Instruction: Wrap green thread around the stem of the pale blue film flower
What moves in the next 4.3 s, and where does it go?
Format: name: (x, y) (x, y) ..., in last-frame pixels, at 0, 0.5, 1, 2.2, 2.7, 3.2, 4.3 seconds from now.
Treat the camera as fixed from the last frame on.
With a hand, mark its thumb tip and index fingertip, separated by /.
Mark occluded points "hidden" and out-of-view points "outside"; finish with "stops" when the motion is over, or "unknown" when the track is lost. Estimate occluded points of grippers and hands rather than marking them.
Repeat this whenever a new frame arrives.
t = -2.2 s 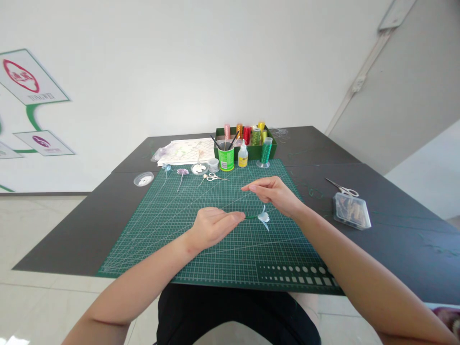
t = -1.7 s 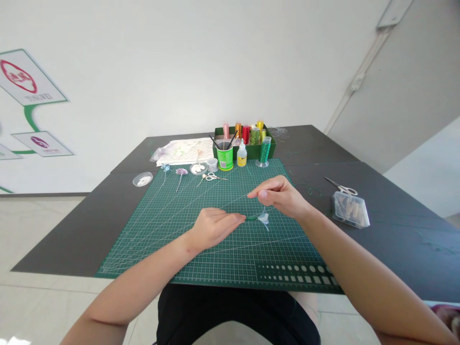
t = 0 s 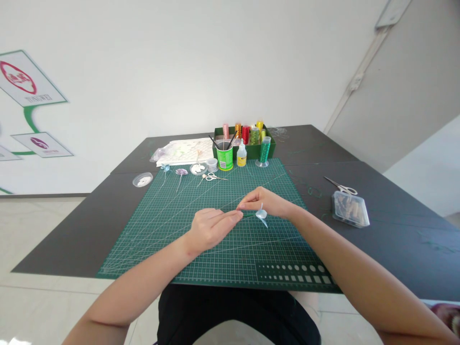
pale blue film flower on a stem: (259, 214) (254, 206) (255, 207) (234, 183) (237, 188) (255, 217) (259, 213)
green thread: (235, 208) (239, 206) (239, 206) (238, 187) (231, 198) (236, 200) (235, 199)
left hand: (237, 219)/(241, 217) (234, 214)/(240, 206) (235, 214)/(237, 208) (229, 196)/(228, 197) (230, 199)/(230, 199) (240, 222)/(243, 224) (241, 220)/(245, 218)
right hand: (237, 209)/(238, 215) (237, 212)/(239, 217) (237, 212)/(239, 217) (242, 189)/(240, 188) (235, 203)/(231, 207) (240, 192)/(237, 201) (239, 193)/(236, 200)

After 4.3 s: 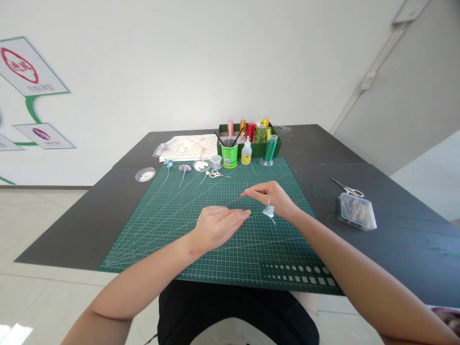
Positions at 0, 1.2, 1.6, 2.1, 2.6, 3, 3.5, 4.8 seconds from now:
pale blue film flower on a stem: (265, 212) (260, 205) (260, 204) (272, 227) (272, 226) (273, 228) (272, 226) (244, 187)
green thread: (240, 197) (242, 212) (243, 210) (239, 196) (241, 194) (238, 197) (240, 195) (239, 190)
left hand: (246, 218)/(250, 217) (239, 211)/(245, 205) (240, 211)/(244, 207) (250, 227)/(250, 225) (250, 228)/(255, 223) (252, 230)/(250, 227) (253, 230)/(249, 228) (233, 196)/(234, 192)
right hand: (244, 191)/(240, 198) (237, 219)/(239, 224) (238, 212)/(242, 218) (249, 187)/(242, 190) (250, 187)/(242, 191) (249, 188)/(241, 191) (247, 189)/(240, 192) (247, 185)/(245, 193)

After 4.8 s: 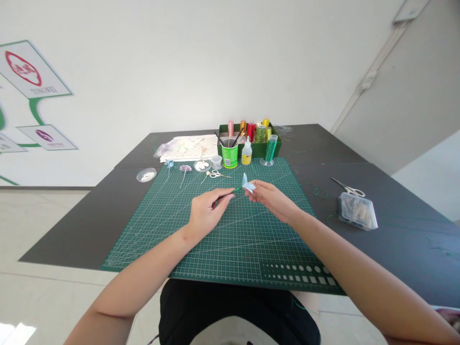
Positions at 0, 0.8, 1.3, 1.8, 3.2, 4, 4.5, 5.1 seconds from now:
pale blue film flower on a stem: (244, 187) (242, 187) (247, 183) (245, 186) (258, 213) (255, 212) (259, 216) (261, 216)
left hand: (232, 196)/(234, 192) (238, 202)/(235, 201) (239, 199)/(236, 198) (237, 193)/(241, 208) (242, 213)/(243, 218) (242, 212)/(239, 227) (245, 216)/(244, 228) (245, 215)/(247, 215)
right hand: (247, 185)/(245, 193) (233, 198)/(235, 198) (238, 192)/(245, 197) (238, 196)/(239, 198) (247, 188)/(242, 190) (247, 184)/(241, 185) (247, 184)/(243, 184) (245, 194)/(241, 195)

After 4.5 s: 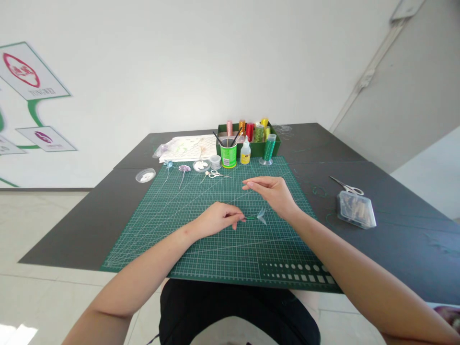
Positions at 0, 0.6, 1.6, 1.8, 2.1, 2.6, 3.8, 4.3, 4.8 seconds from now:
pale blue film flower on a stem: (258, 216) (260, 215) (259, 215) (258, 214) (259, 214) (259, 210) hidden (211, 165) (275, 159)
left hand: (244, 216)/(243, 227) (244, 214)/(246, 214) (243, 213)/(246, 213) (243, 213)/(246, 215) (243, 213)/(245, 214) (243, 212)/(246, 211) unknown
right hand: (246, 183)/(242, 183) (244, 193)/(240, 195) (251, 181)/(246, 180) (252, 181)/(246, 180) (252, 181)/(246, 180) (244, 193)/(241, 195) unknown

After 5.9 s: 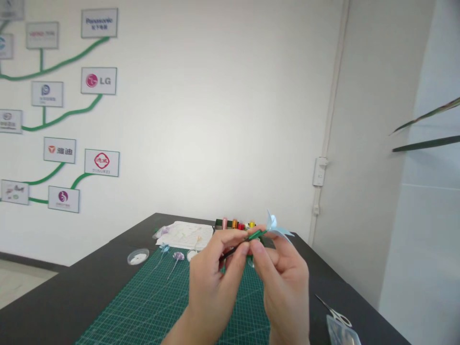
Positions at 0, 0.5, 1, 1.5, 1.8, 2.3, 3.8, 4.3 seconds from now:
pale blue film flower on a stem: (263, 231) (259, 239) (262, 235) (260, 231) (260, 227) (265, 237) (260, 229) (256, 225)
left hand: (246, 244)/(250, 234) (241, 244)/(241, 275) (240, 241)/(251, 266) (242, 240)/(243, 267) (244, 238)/(252, 250) (250, 245)/(255, 245) (246, 243)/(249, 244) (241, 237)/(245, 237)
right hand: (252, 237)/(248, 231) (248, 245)/(239, 241) (248, 245)/(240, 243) (250, 239)/(244, 238) (250, 237)/(249, 234) (254, 239)/(249, 235) (250, 239)/(248, 234) (245, 234)/(242, 228)

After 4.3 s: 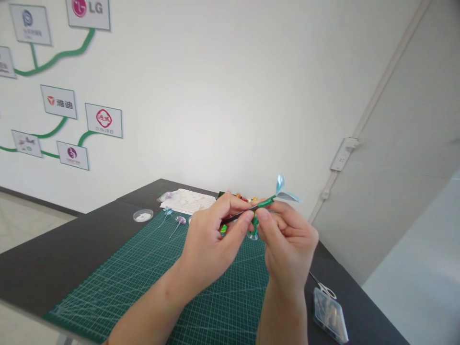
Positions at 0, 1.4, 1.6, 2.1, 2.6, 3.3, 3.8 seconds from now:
pale blue film flower on a stem: (270, 201) (247, 188) (245, 191) (236, 246) (240, 269) (240, 245) (228, 185)
green thread: (256, 219) (239, 205) (237, 210) (242, 228) (232, 221) (229, 223) (249, 196)
left hand: (249, 212)/(254, 213) (233, 201)/(240, 193) (232, 203)/(241, 196) (221, 244)/(230, 253) (216, 266)/(229, 272) (210, 245)/(224, 226) (209, 195)/(217, 185)
right hand: (254, 210)/(252, 203) (246, 211)/(235, 223) (243, 215)/(232, 224) (248, 229)/(241, 239) (236, 216)/(231, 225) (231, 219)/(226, 225) (256, 192)/(249, 196)

